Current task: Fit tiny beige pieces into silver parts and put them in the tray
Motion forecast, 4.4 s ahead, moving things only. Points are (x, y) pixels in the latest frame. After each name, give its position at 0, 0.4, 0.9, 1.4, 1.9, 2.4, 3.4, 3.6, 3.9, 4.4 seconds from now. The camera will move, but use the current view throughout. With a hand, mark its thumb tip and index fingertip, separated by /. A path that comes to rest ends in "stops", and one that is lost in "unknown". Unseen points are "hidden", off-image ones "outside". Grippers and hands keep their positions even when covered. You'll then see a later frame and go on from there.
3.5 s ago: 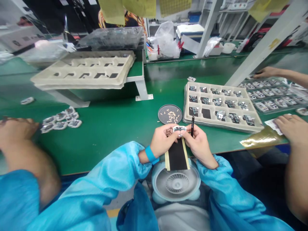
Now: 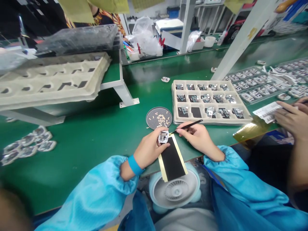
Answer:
black tweezers: (189, 126) (190, 127) (193, 133) (190, 134) (198, 136) (189, 132) (187, 106) (188, 109) (192, 112) (189, 134)
silver-white housing: (164, 137) (163, 137) (163, 136) (163, 137) (163, 136) (161, 134) (159, 132) stops
small circuit board: (183, 112) (183, 112) (183, 112) (183, 112) (183, 112) (183, 112) (183, 112) (183, 113) (183, 113) (176, 137)
left hand: (168, 144)/(168, 131) (167, 145)/(167, 130) (167, 145)/(167, 130) (168, 145)/(168, 130) (168, 144)/(167, 129) (168, 142)/(165, 128) (159, 134)/(158, 124) (160, 133)/(156, 126) (163, 133)/(160, 126) (156, 126)/(162, 122)
right hand: (178, 130)/(178, 129) (179, 130)/(179, 129) (180, 136)/(179, 134) (176, 138)/(177, 136) (185, 142)/(185, 140) (179, 133)/(179, 132) (185, 110)/(186, 108) (186, 112)/(187, 109) (188, 113)/(187, 108) (179, 138)/(177, 133)

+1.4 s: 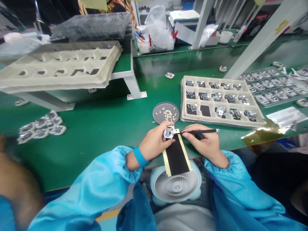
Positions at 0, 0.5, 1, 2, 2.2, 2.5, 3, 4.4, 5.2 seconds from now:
black tweezers: (198, 132) (206, 134) (197, 129) (197, 103) (197, 106) (202, 109) (197, 131) (199, 132) (186, 126)
silver-white housing: (169, 132) (168, 131) (167, 129) (166, 126) (166, 127) (167, 126) (167, 126) (165, 132) (170, 129)
small circuit board: (192, 109) (192, 109) (192, 109) (191, 109) (191, 109) (192, 110) (182, 134) (184, 135) (172, 130)
left hand: (173, 140)/(174, 125) (173, 140)/(173, 125) (174, 138)/(171, 123) (166, 128)/(166, 119) (167, 127)/(163, 120) (170, 128)/(166, 120) (163, 120)/(169, 117) (173, 132)/(169, 125) (173, 136)/(173, 120)
right hand: (183, 134)/(184, 132) (192, 139)/(192, 138) (187, 129)/(186, 129) (194, 107)/(195, 105) (195, 109)/(196, 106) (198, 110)/(197, 104) (186, 134)/(185, 129) (188, 136)/(190, 137) (176, 129)/(179, 134)

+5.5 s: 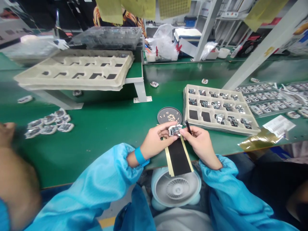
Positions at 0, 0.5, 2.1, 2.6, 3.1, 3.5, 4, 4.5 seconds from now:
black tweezers: (189, 128) (187, 128) (217, 127) (207, 127) (196, 132) (200, 130) (205, 133) (204, 135)
silver-white housing: (175, 130) (174, 130) (121, 102) hidden hidden hidden hidden hidden
silver-white housing: (154, 84) (154, 84) (154, 84) (154, 84) (162, 99) (172, 121) (179, 131) (179, 130)
left hand: (178, 138)/(177, 123) (176, 136)/(177, 123) (123, 99)/(124, 101) unknown
right hand: (180, 130)/(181, 135) (179, 130)/(181, 136) (211, 128)/(203, 132) (199, 132)/(194, 137) (190, 133)/(187, 132) (190, 133)/(191, 130) (194, 135)/(195, 133) (192, 136)/(193, 136)

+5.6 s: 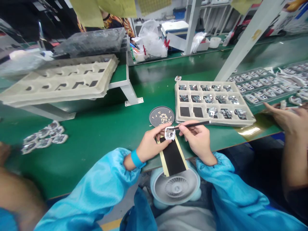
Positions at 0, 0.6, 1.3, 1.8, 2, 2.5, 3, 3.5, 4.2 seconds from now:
black tweezers: (192, 124) (206, 88) (201, 91) (193, 124) (183, 130) (180, 126) (181, 126) (182, 125) (183, 127)
silver-white housing: (170, 133) (166, 131) (162, 135) (162, 131) (164, 130) (166, 129) (167, 130) (169, 129) (170, 130)
small circuit board: hidden hidden (197, 99) (180, 126) (169, 133) stops
left hand: (170, 140)/(172, 124) (169, 136)/(165, 126) (167, 129)/(165, 129) (166, 132)/(165, 125) (166, 136)/(166, 124) (169, 136)/(168, 122) (168, 134)/(168, 124) stops
right hand: (180, 126)/(181, 126) (202, 93)/(199, 95) (199, 100)/(201, 99) (184, 126)/(188, 125) (174, 134)/(175, 134) (172, 131)/(174, 136) (172, 131)/(174, 136) (172, 132)/(174, 127) (173, 132)/(173, 127)

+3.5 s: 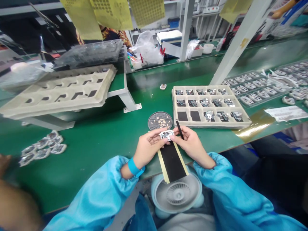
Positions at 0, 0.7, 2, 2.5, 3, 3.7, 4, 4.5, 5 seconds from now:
black tweezers: (180, 130) (181, 132) (179, 135) (178, 137) (183, 139) (162, 123) (159, 117) (159, 122) (157, 121)
silver-white housing: (167, 135) (168, 135) (168, 140) (168, 140) (167, 139) (154, 126) (150, 123) stops
left hand: (169, 139)/(167, 129) (168, 139)/(168, 129) (170, 142)/(169, 134) (169, 142)/(169, 138) (166, 142)/(169, 138) (154, 130)/(155, 125) (150, 125)/(150, 122) (151, 127)/(152, 124) (152, 127)/(152, 127)
right hand: (170, 138)/(173, 133) (171, 138)/(171, 132) (170, 140)/(171, 139) (171, 141)/(172, 141) (173, 143)/(171, 138) (160, 127)/(160, 126) (156, 118)/(154, 119) (155, 125)/(152, 123) (157, 124)/(155, 123)

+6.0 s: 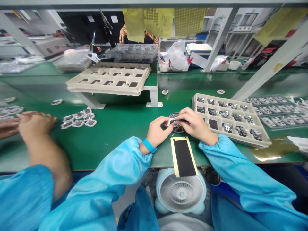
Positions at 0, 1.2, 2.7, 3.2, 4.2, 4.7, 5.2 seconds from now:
black tweezers: (180, 120) (189, 115) (206, 133) (205, 133) (201, 141) (195, 134) (195, 131)
silver-white housing: (172, 121) (147, 107) hidden hidden hidden hidden hidden
silver-white housing: (165, 92) (165, 92) (178, 132) (180, 137) stops
left hand: (173, 124)/(173, 123) (147, 107)/(147, 106) (179, 136)/(178, 133) (179, 139)/(179, 136) stops
right hand: (178, 122)/(176, 120) (187, 116)/(185, 115) (193, 135)/(193, 133) (193, 135)/(192, 134) (188, 144)/(187, 143) (184, 137)/(183, 134) (182, 133)/(181, 132)

